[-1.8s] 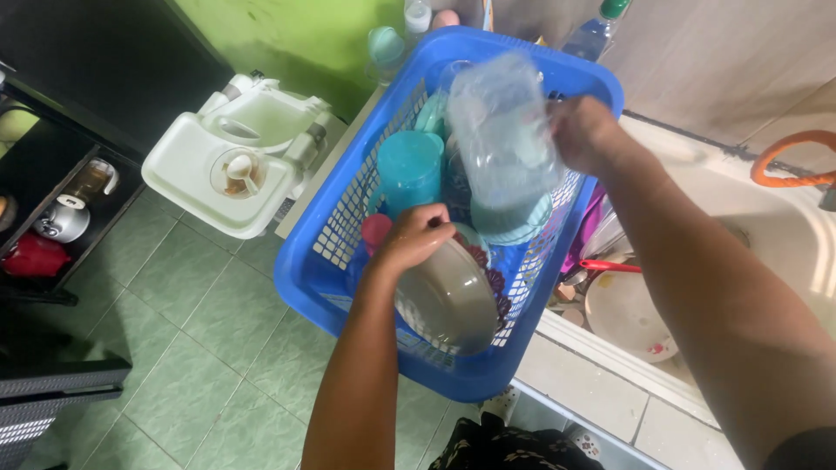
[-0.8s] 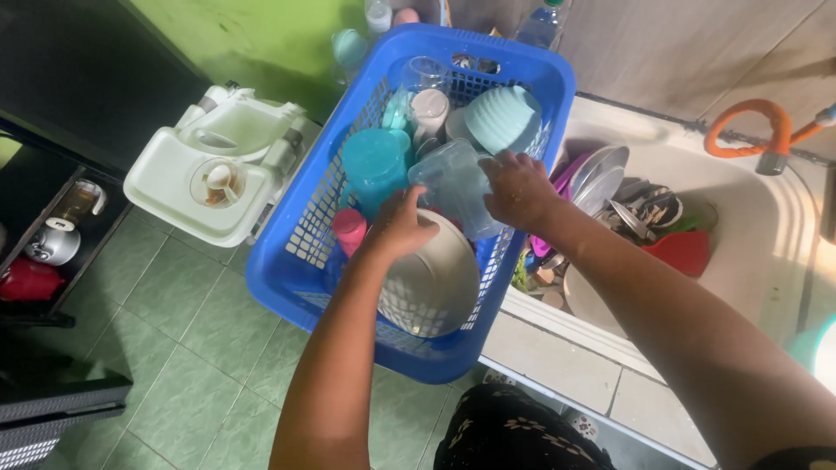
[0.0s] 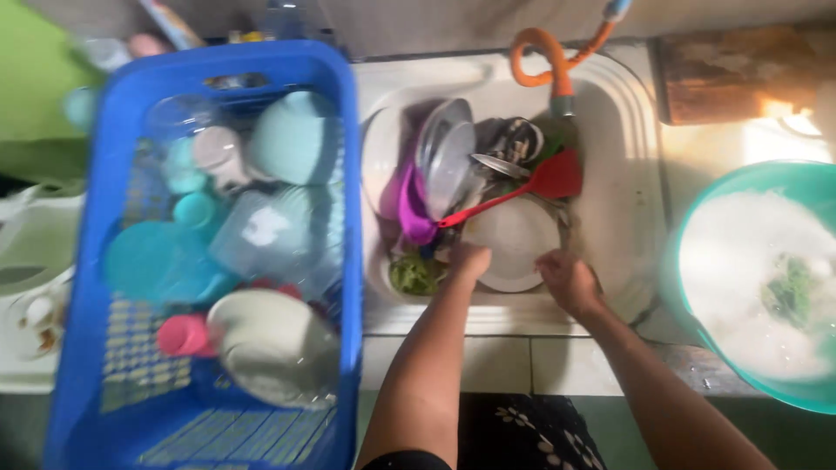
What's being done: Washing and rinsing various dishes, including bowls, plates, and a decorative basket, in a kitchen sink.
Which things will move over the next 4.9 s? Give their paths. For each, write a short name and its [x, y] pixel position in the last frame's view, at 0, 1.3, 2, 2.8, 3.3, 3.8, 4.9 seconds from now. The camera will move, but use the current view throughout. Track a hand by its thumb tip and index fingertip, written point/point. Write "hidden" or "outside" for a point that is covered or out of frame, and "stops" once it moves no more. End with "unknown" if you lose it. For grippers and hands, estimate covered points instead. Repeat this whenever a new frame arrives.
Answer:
white deep plate with flower print: [511, 243] [677, 215] [756, 270] [742, 275] outside outside outside
green scrubbing pad: [789, 290] [808, 263] [763, 296] [741, 307] outside [825, 226] outside
left hand: [486, 247]/[484, 247] [603, 206]/[570, 171] [712, 243]/[688, 210] [725, 245]/[700, 242] [790, 286]/[795, 239] [779, 289]/[781, 238] outside/[814, 195]
right hand: [538, 266]/[536, 263] [781, 259]/[777, 251] [755, 309]/[756, 278] [729, 314]/[721, 295] [803, 257]/outside [776, 249]/[834, 196] outside

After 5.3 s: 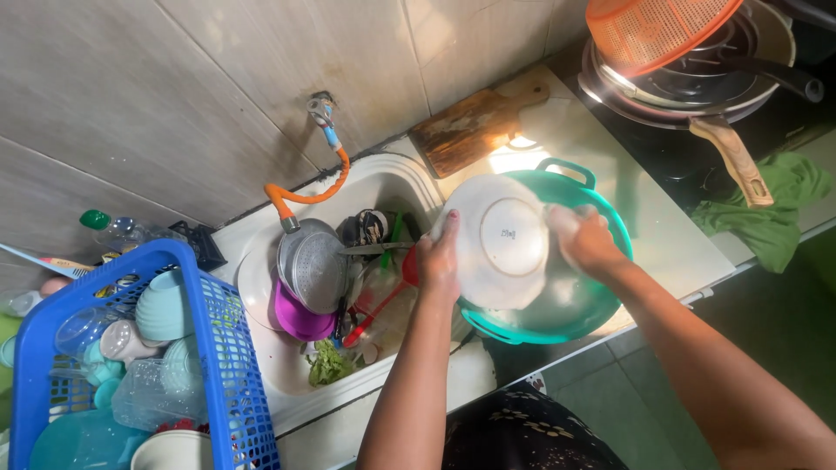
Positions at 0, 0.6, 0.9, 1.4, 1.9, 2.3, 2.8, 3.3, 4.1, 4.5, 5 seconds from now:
white deep plate with flower print: [494, 242] [495, 243] [513, 250] [513, 251] [514, 262] [471, 242] [496, 255] [489, 238] [446, 242] [477, 250] [496, 258]
green scrubbing pad: [562, 225] [502, 247] [539, 196] [517, 205] [495, 203] [518, 239] [476, 217] [557, 214] [533, 251] [506, 241] [513, 233]
left hand: [452, 213]/[461, 221] [458, 219]/[467, 248] [479, 219]/[482, 230] [502, 241]/[504, 248] [506, 244]/[505, 246] [421, 235]/[437, 228] [464, 242]/[478, 244] [427, 233]/[442, 252] [413, 253]/[389, 232] [428, 242]/[429, 226] [443, 231]/[457, 228]
right hand: [556, 209]/[574, 211] [502, 264]/[493, 241] [533, 196]/[517, 183] [507, 217]/[502, 187] [487, 214]/[484, 187] [519, 247]/[520, 219] [473, 230]/[473, 197] [553, 193]/[538, 177] [536, 286]/[531, 267] [510, 238]/[495, 222] [508, 260]/[499, 219]

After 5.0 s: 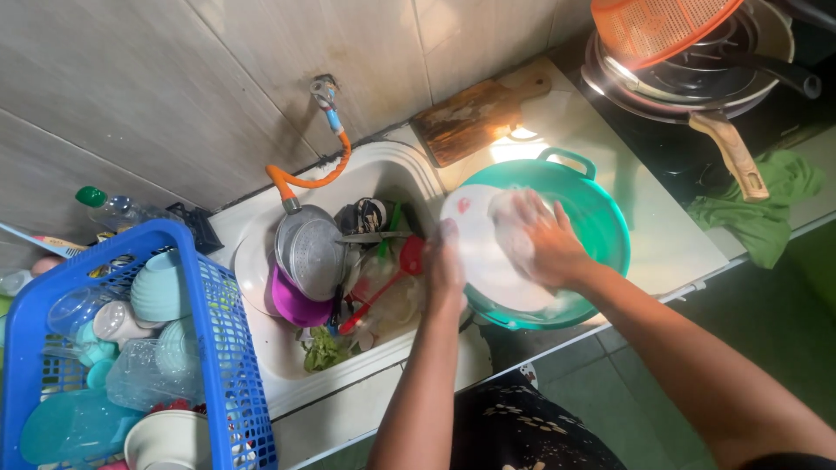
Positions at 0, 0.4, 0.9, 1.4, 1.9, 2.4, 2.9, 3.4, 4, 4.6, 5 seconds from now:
white deep plate with flower print: [499, 248] [491, 242] [524, 261] [532, 271] [521, 260] [507, 249] [503, 237] [501, 236] [503, 233] [366, 253] [344, 265]
green scrubbing pad: [516, 225] [518, 261] [501, 202] [514, 201] [502, 208] [491, 200] [498, 237] [492, 236] [495, 241] [525, 250] [525, 250]
left hand: [446, 220]/[460, 217] [443, 214]/[453, 215] [484, 253]/[484, 209] [493, 276]/[488, 229] [483, 272]/[477, 233] [472, 232]/[464, 226] [465, 232]/[456, 220] [467, 232]/[458, 223] [474, 228]/[468, 223] [314, 279]/[324, 276] [297, 290]/[305, 286]
right hand: [510, 251]/[502, 210] [516, 276]/[500, 244] [490, 198]/[483, 193] [502, 192]/[500, 190] [494, 199]/[499, 185] [473, 234]/[474, 181] [480, 259]/[471, 227] [482, 258]/[470, 232] [487, 268]/[478, 225] [405, 179]/[406, 176] [339, 99]/[335, 103]

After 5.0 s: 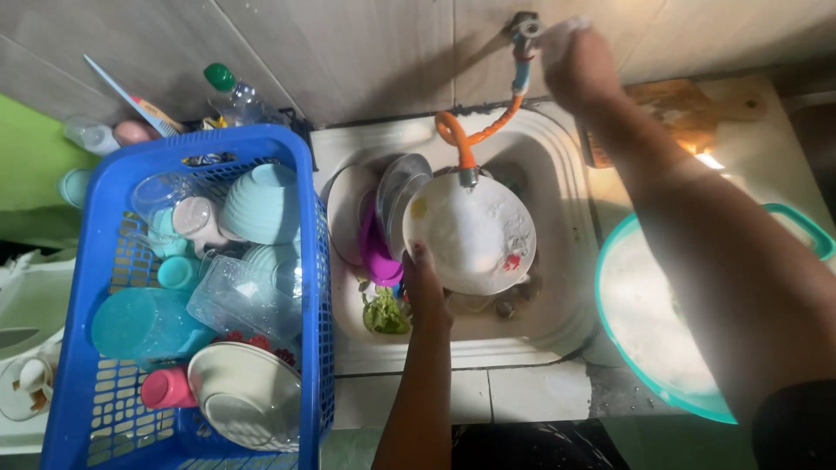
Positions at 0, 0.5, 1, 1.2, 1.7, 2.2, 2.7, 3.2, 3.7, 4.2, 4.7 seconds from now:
white deep plate with flower print: [469, 234] [472, 223] [482, 221] [478, 228] [464, 225] [469, 215] [481, 247] [445, 222] [467, 228] [497, 212] [474, 226]
left hand: [415, 246]/[415, 239] [417, 233]/[420, 234] [450, 232]/[418, 205] [508, 232]/[492, 197] [416, 215]/[422, 214] [446, 207]/[454, 216] [470, 189]/[442, 175] [412, 250]/[442, 241] [443, 221]/[440, 221] [507, 184]/[489, 192] [500, 265]/[496, 257]
right hand: [551, 39]/[538, 42] [518, 142]/[514, 141] [527, 204]/[523, 204] [525, 215]/[522, 213] [505, 210]/[522, 207] [444, 221]/[433, 229] [488, 227]/[481, 224] [451, 186]/[456, 193] [448, 222]/[440, 221] [514, 217]/[512, 196] [512, 238]/[511, 229]

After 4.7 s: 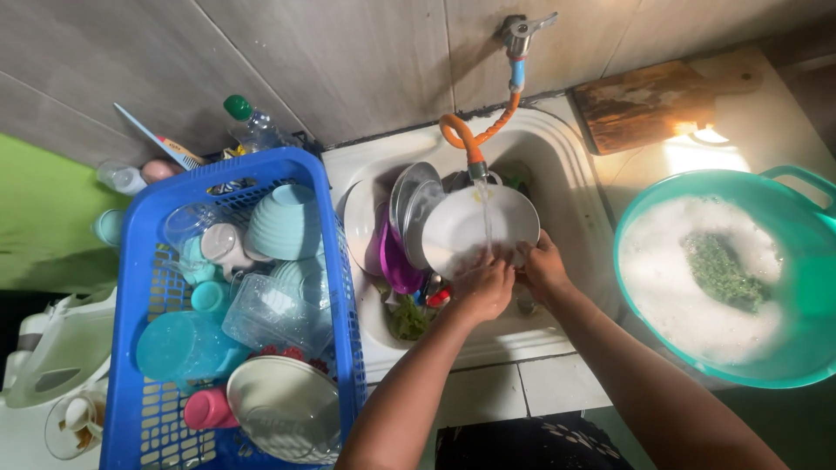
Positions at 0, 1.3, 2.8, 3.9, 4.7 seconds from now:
white deep plate with flower print: [481, 234] [458, 244] [470, 246] [486, 234] [472, 235]
left hand: [511, 268]/[506, 261] [408, 233]/[416, 240] [427, 247]/[413, 249] [443, 218]/[450, 215] [421, 232]/[440, 235]
right hand: [519, 241]/[517, 232] [459, 201]/[477, 180] [506, 219]/[513, 222] [454, 242]/[444, 215] [479, 215]/[472, 213]

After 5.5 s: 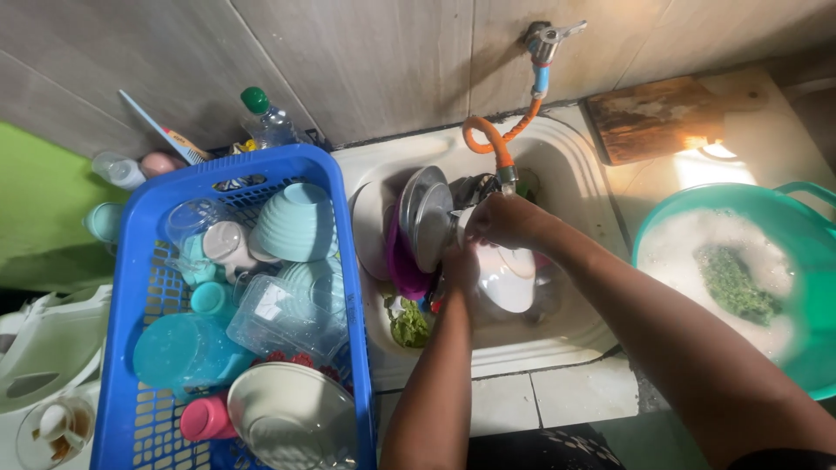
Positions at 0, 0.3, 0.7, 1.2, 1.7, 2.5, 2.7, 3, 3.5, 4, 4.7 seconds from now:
white deep plate with flower print: [498, 258] [520, 247] [542, 234] [483, 241] [500, 253] [539, 225] [534, 235] [497, 247] [251, 382] [272, 440] [273, 429]
metal tap lever: [566, 31] [566, 31] [566, 31] [566, 31] [566, 31] [548, 39] [538, 40] [543, 46] stops
left hand: [472, 237]/[476, 244] [517, 217]/[513, 220] [532, 220]/[531, 218] [450, 232]/[433, 225] [468, 212]/[430, 212] [512, 214]/[492, 204] [506, 222]/[495, 225] [472, 224]/[466, 222] [207, 325]/[208, 312] [276, 398]/[279, 384] [373, 296]/[365, 284]
right hand: [471, 227]/[477, 237] [526, 220]/[521, 218] [555, 231]/[552, 208] [494, 268]/[491, 260] [520, 242]/[509, 228] [540, 115]/[538, 44] [536, 109]/[540, 25] [526, 119]/[537, 51] [367, 226]/[351, 192] [326, 383]/[312, 368] [421, 316]/[412, 308]

